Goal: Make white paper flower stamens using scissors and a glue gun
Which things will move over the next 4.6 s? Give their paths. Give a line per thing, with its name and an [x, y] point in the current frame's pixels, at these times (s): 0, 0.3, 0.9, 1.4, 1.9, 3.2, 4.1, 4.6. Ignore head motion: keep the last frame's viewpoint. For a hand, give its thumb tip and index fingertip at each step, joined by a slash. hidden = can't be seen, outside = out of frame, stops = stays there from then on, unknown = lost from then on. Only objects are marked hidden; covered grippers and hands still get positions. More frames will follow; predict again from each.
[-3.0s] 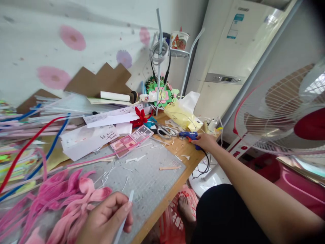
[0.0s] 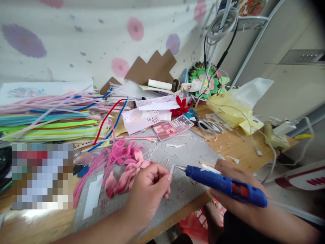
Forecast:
blue hot glue gun: [229, 186] [230, 182] [248, 134] [248, 141] [241, 143] stops
small white paper strip: [172, 171] [172, 171] [173, 172] [162, 162] [143, 164] [148, 173] [153, 184] [151, 186]
left hand: [171, 175]/[169, 184] [170, 174]/[168, 185] [176, 174]/[171, 185] [160, 166]/[157, 178] [145, 167]/[142, 176] [148, 174]/[146, 183] [153, 185]/[149, 195] [150, 189]/[146, 194]
right hand: [213, 188]/[211, 188] [213, 184]/[218, 189] [240, 132]/[238, 132] [251, 137]/[252, 136] [171, 167]/[164, 167] [151, 174]/[154, 164] [155, 173]/[156, 179] [154, 192]/[153, 185]

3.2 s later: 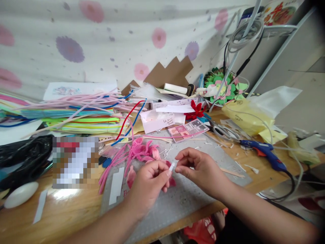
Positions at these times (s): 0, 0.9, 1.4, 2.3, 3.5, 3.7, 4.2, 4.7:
small white paper strip: [172, 168] [177, 178] [175, 180] [176, 187] [174, 188] [174, 188] [175, 187] [176, 184]
thin white stamen stem: hidden [181, 182] [180, 185] hidden [177, 194] [177, 194] [176, 194] [179, 190]
left hand: [171, 170]/[170, 178] [176, 180]/[173, 188] [173, 183]/[171, 187] [172, 189]/[169, 194] [172, 189]/[168, 194] [172, 190]/[169, 194] [173, 189]/[170, 193] [172, 187]/[170, 193]
right hand: [174, 170]/[177, 161] [181, 168]/[179, 174] [181, 185]/[177, 180] [177, 186]/[178, 185] [175, 189]/[175, 188] [175, 190]/[175, 189] [176, 186]/[175, 190] [181, 179]/[175, 182]

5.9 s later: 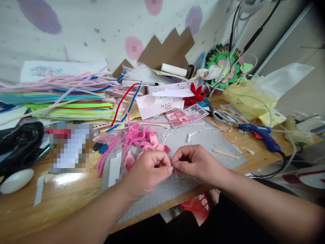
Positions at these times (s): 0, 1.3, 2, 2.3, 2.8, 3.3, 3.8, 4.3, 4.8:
small white paper strip: [172, 168] [174, 167] [175, 166] [174, 165] [175, 165] [164, 151] [168, 152] [177, 165] [174, 168]
thin white stamen stem: [176, 174] [179, 174] [181, 171] [181, 170] [182, 170] [172, 155] [175, 157] [183, 172] [177, 177]
left hand: [170, 170]/[167, 175] [172, 167]/[170, 175] [170, 167]/[172, 174] [171, 165]/[170, 173] [172, 163]/[173, 170] [163, 150]/[162, 157] [168, 151]/[165, 158] [177, 165]/[174, 171] [171, 166]/[169, 174]
right hand: [175, 166]/[173, 169] [173, 166]/[175, 168] [176, 170]/[172, 167] [178, 162]/[173, 168] [204, 141]/[206, 146] [230, 146]/[226, 148] [257, 170]/[250, 166] [195, 169]/[189, 169] [173, 172]/[175, 171]

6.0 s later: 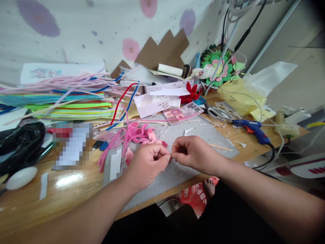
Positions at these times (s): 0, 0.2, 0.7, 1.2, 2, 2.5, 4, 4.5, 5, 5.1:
small white paper strip: [171, 157] [171, 158] [170, 154] [172, 157] [171, 159] [171, 160] [170, 159] [167, 152] [164, 146] [164, 147]
thin white stamen stem: [173, 165] [173, 165] [172, 160] [173, 163] [174, 166] hidden [173, 168] [170, 160] [170, 152] [169, 152]
left hand: [168, 156]/[169, 165] [169, 157]/[169, 166] [168, 153]/[167, 161] [171, 154]/[170, 161] [169, 158]/[167, 165] [171, 161]/[169, 164] [173, 159]/[168, 161] [171, 151]/[165, 155] [170, 147]/[164, 151] [168, 146]/[166, 148]
right hand: [174, 157]/[175, 158] [170, 159]/[175, 159] [169, 154]/[172, 158] [175, 156]/[173, 156] [173, 160]/[173, 161] [176, 159]/[173, 161] [196, 155]/[192, 155] [209, 160]/[200, 162] [202, 152]/[201, 149] [201, 151]/[201, 149]

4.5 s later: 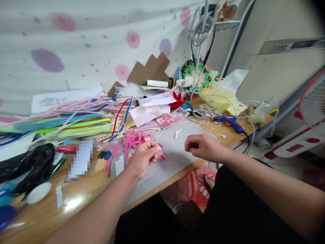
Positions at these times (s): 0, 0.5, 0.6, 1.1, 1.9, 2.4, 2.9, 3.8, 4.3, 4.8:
small white paper strip: [159, 148] [157, 144] [157, 145] [155, 145] [180, 139] [178, 141] [178, 142] [175, 133] [171, 128] [167, 129]
thin white stamen stem: [163, 154] [162, 148] [161, 148] hidden hidden [181, 143] [181, 142] [176, 135] [174, 131] hidden
large silver scissors: [201, 114] [201, 114] [201, 114] [201, 114] [201, 114] [201, 114] [201, 114] [196, 110] [216, 118] [199, 154]
left hand: [162, 147]/[159, 151] [161, 143]/[158, 149] [160, 143]/[159, 146] [157, 142]/[156, 148] [179, 139]/[178, 143] [177, 140]/[177, 147] [179, 140]/[178, 147] [176, 133]/[176, 137] [171, 129]/[172, 136] [167, 129]/[169, 134]
right hand: [193, 151]/[187, 153] [189, 146]/[188, 144] [188, 145]/[188, 143] [186, 147]/[185, 147] [183, 137]/[185, 138] [190, 132]/[191, 134] [216, 120]/[217, 122] [195, 107]/[195, 107] [208, 119]/[205, 119] [208, 168]/[193, 156]

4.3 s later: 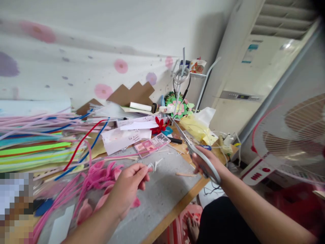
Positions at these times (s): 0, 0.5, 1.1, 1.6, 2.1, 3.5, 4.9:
small white paper strip: [150, 165] [145, 166] [146, 169] [143, 167] [144, 172] [145, 180] hidden
large silver scissors: [196, 152] [180, 203] [177, 203] [185, 198] [190, 160] [189, 163] [189, 163]
left hand: [150, 166]/[151, 175] [145, 167]/[146, 173] [147, 168]/[148, 175] [143, 165]/[144, 172] [147, 173]/[146, 178] [144, 180]/[148, 182] [156, 210]/[158, 212]
right hand: [189, 154]/[186, 152] [192, 229]/[174, 204] [179, 225]/[172, 222] [187, 209]/[176, 214] [191, 164]/[191, 157] [153, 180]/[152, 185] [154, 207]/[149, 211]

